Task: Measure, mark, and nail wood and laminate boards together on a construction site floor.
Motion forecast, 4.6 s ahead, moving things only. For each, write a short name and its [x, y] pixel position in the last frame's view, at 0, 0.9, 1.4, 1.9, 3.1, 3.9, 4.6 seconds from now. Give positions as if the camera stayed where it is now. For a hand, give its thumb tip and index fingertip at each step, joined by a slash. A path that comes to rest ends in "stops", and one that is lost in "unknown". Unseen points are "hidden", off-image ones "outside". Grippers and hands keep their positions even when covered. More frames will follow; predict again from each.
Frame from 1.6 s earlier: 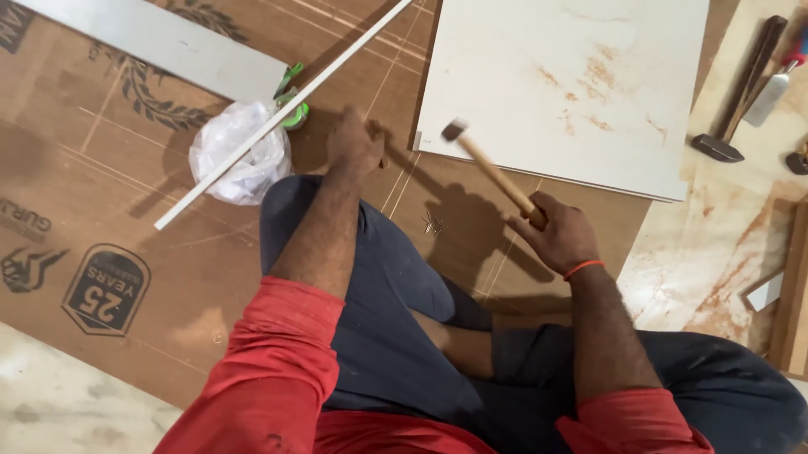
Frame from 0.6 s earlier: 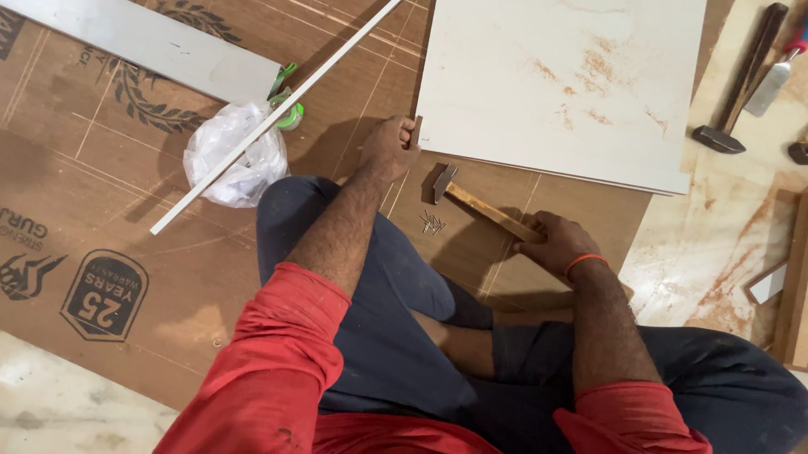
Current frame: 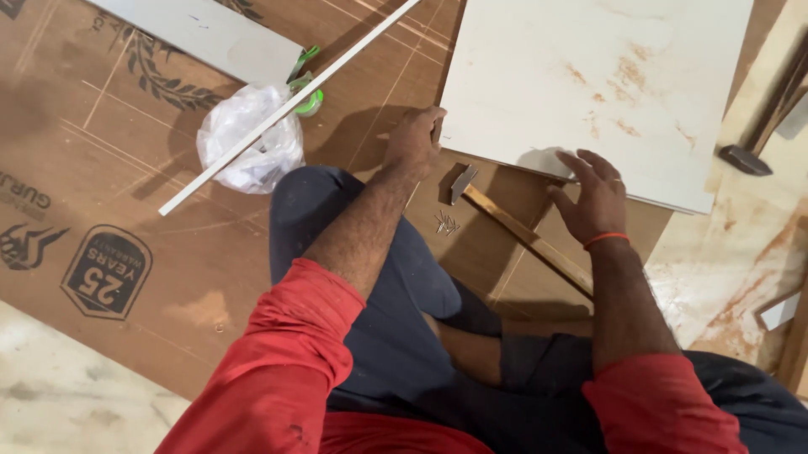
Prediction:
right hand: [550, 191]/[560, 159] [552, 180]/[546, 162] [552, 180]/[546, 164] [552, 180]/[546, 166] [554, 180]/[548, 165] [555, 180]/[549, 165] [529, 254]/[541, 223]

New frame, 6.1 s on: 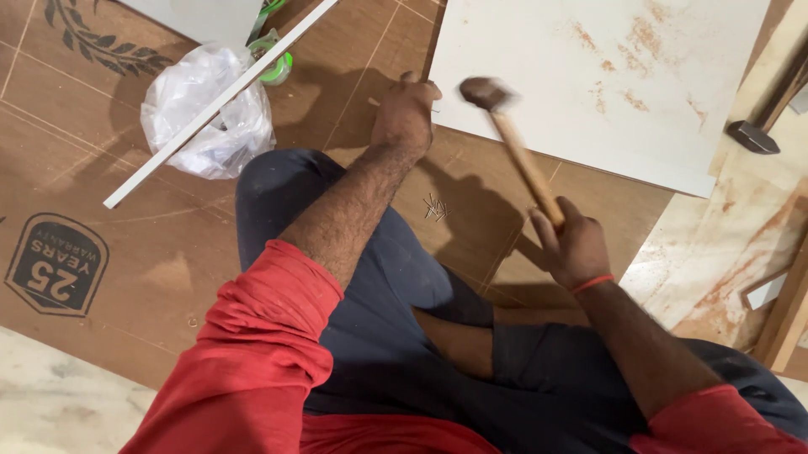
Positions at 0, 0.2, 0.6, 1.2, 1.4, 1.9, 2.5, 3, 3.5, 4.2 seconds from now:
wooden-handled hammer: [520, 159] [522, 132] [520, 143] [652, 194] [502, 146] [501, 144] [502, 150] [519, 144] [513, 143] [508, 138]
left hand: [431, 100]/[424, 86] [422, 114]/[432, 95] [437, 110]/[435, 93] [428, 110]/[439, 92] [428, 108]/[439, 91] [433, 115]/[435, 87] [429, 118]/[436, 90] [424, 115]/[436, 93] [427, 116]/[436, 93] [429, 120]/[438, 92]
right hand: [529, 216]/[545, 224] [539, 200]/[551, 211] [536, 208]/[554, 221] [558, 222]/[555, 230] [526, 209]/[542, 218] [525, 206]/[547, 220] [529, 215]/[543, 221] [523, 211]/[531, 216] [529, 213]/[538, 219] [525, 200]/[542, 214]

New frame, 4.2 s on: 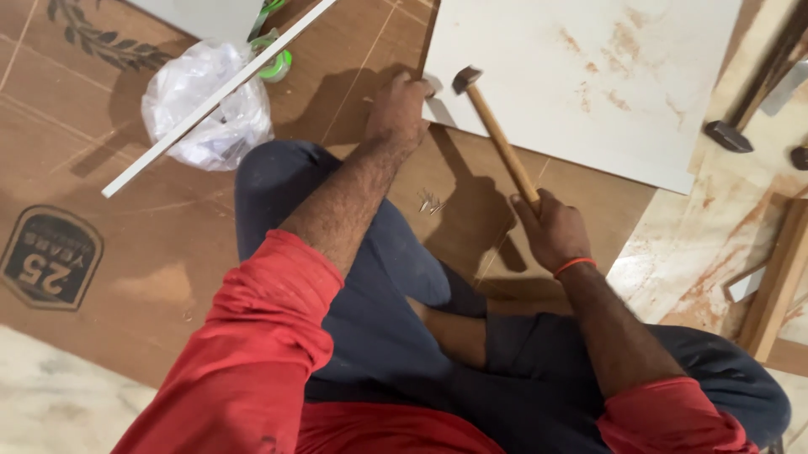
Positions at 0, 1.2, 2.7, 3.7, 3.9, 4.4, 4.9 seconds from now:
wooden-handled hammer: [497, 139] [490, 138] [524, 120] [491, 125] [480, 150] [485, 152] [486, 151]
left hand: [420, 121]/[429, 93] [410, 79]/[403, 69] [415, 75]/[406, 67] [411, 77]/[404, 64] [410, 75]/[406, 66] [418, 72]/[418, 81] [417, 103]/[417, 70]

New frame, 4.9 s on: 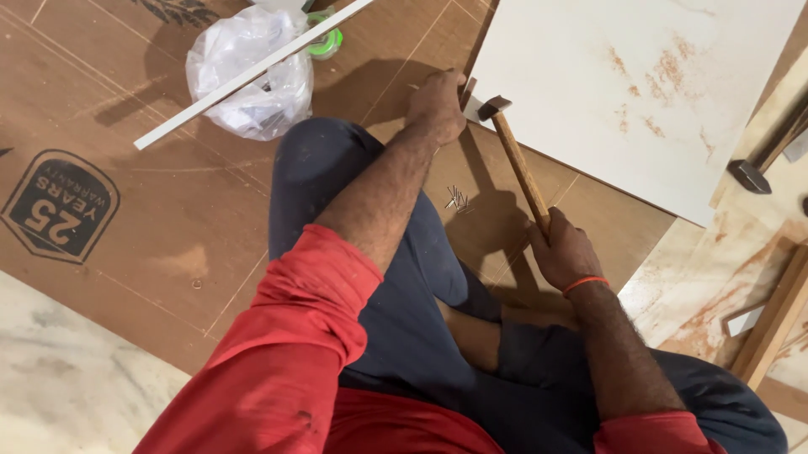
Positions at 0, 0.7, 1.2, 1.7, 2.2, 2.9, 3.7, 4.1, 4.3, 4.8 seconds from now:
wooden-handled hammer: [519, 166] [591, 151] outside outside outside [796, 314] [775, 318] [783, 284] [696, 251] [637, 168]
small laminated wood offcut: [466, 95] [405, 58] stops
small steel nail: hidden hidden hidden hidden hidden hidden hidden [517, 147] [541, 124] [530, 134]
left hand: [457, 111]/[462, 80] [467, 118]/[484, 105] [489, 140]/[504, 103] [507, 132]/[526, 104] [512, 124]/[526, 94] [446, 75]/[478, 59] [470, 186]/[469, 187] [528, 153]/[524, 155] [551, 124]/[549, 124] [541, 137]/[542, 132]
right hand: [528, 224]/[545, 233] [605, 215]/[626, 226] outside outside outside/[805, 307] outside/[765, 312] outside/[764, 315] [792, 245]/[736, 267] [650, 218]/[638, 235] [618, 203]/[616, 223]

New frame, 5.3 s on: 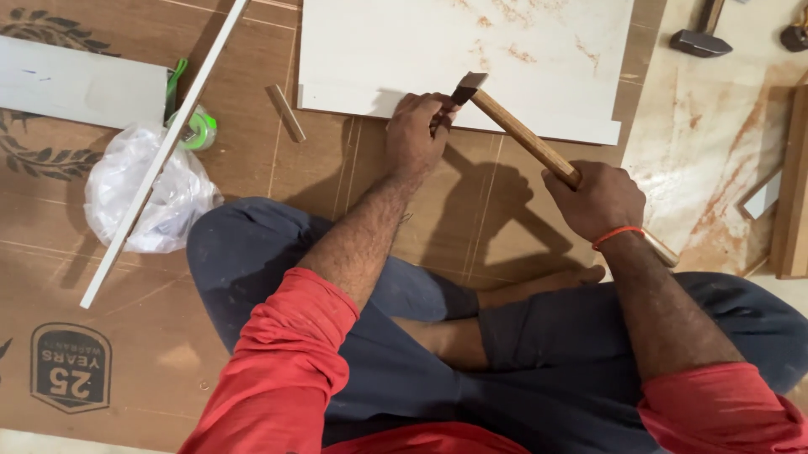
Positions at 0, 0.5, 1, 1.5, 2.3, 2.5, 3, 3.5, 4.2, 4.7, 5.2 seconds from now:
wooden-handled hammer: [537, 148] [536, 150] [536, 136] [547, 124] [542, 126] [556, 98] [538, 126] [533, 122] [716, 140] [674, 115] [582, 118]
left hand: [449, 118]/[452, 108] [453, 114]/[446, 92] [449, 113]/[443, 95] [455, 136]/[451, 83] [450, 128]/[453, 94] [451, 131]/[453, 95] [448, 128]/[447, 95] [443, 128]/[447, 96] [449, 127]/[448, 93] [447, 124]/[446, 90] [445, 121]/[445, 89]
right hand: [544, 175]/[564, 193] [544, 176]/[560, 188] [542, 168]/[557, 185] [555, 159]/[569, 171] [548, 164]/[570, 181] [564, 165]/[588, 177] [579, 189]/[594, 199] [571, 187]/[597, 204] [599, 164]/[601, 185] [587, 167]/[592, 186] [589, 171]/[595, 185]

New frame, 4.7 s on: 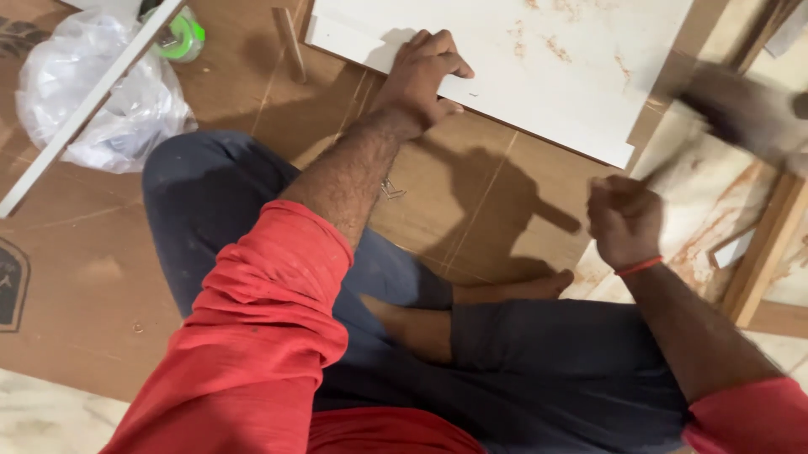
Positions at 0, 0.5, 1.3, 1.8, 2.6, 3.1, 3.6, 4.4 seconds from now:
wooden-handled hammer: [682, 149] [592, 135] [744, 116] [646, 114] [574, 90] outside outside [767, 195]
left hand: [460, 113]/[467, 77] [458, 109]/[466, 75] [462, 105]/[461, 64] [459, 108]/[461, 67] [451, 111]/[454, 68] [451, 105]/[447, 53] [419, 63]/[423, 27] [403, 186]/[397, 167]
right hand: [589, 184]/[588, 203] [588, 188]/[590, 203] [627, 144]/[629, 175] [599, 158]/[606, 185] [603, 161]/[616, 166] outside/[783, 211] [799, 182]/[760, 237] [759, 183]/[736, 207]

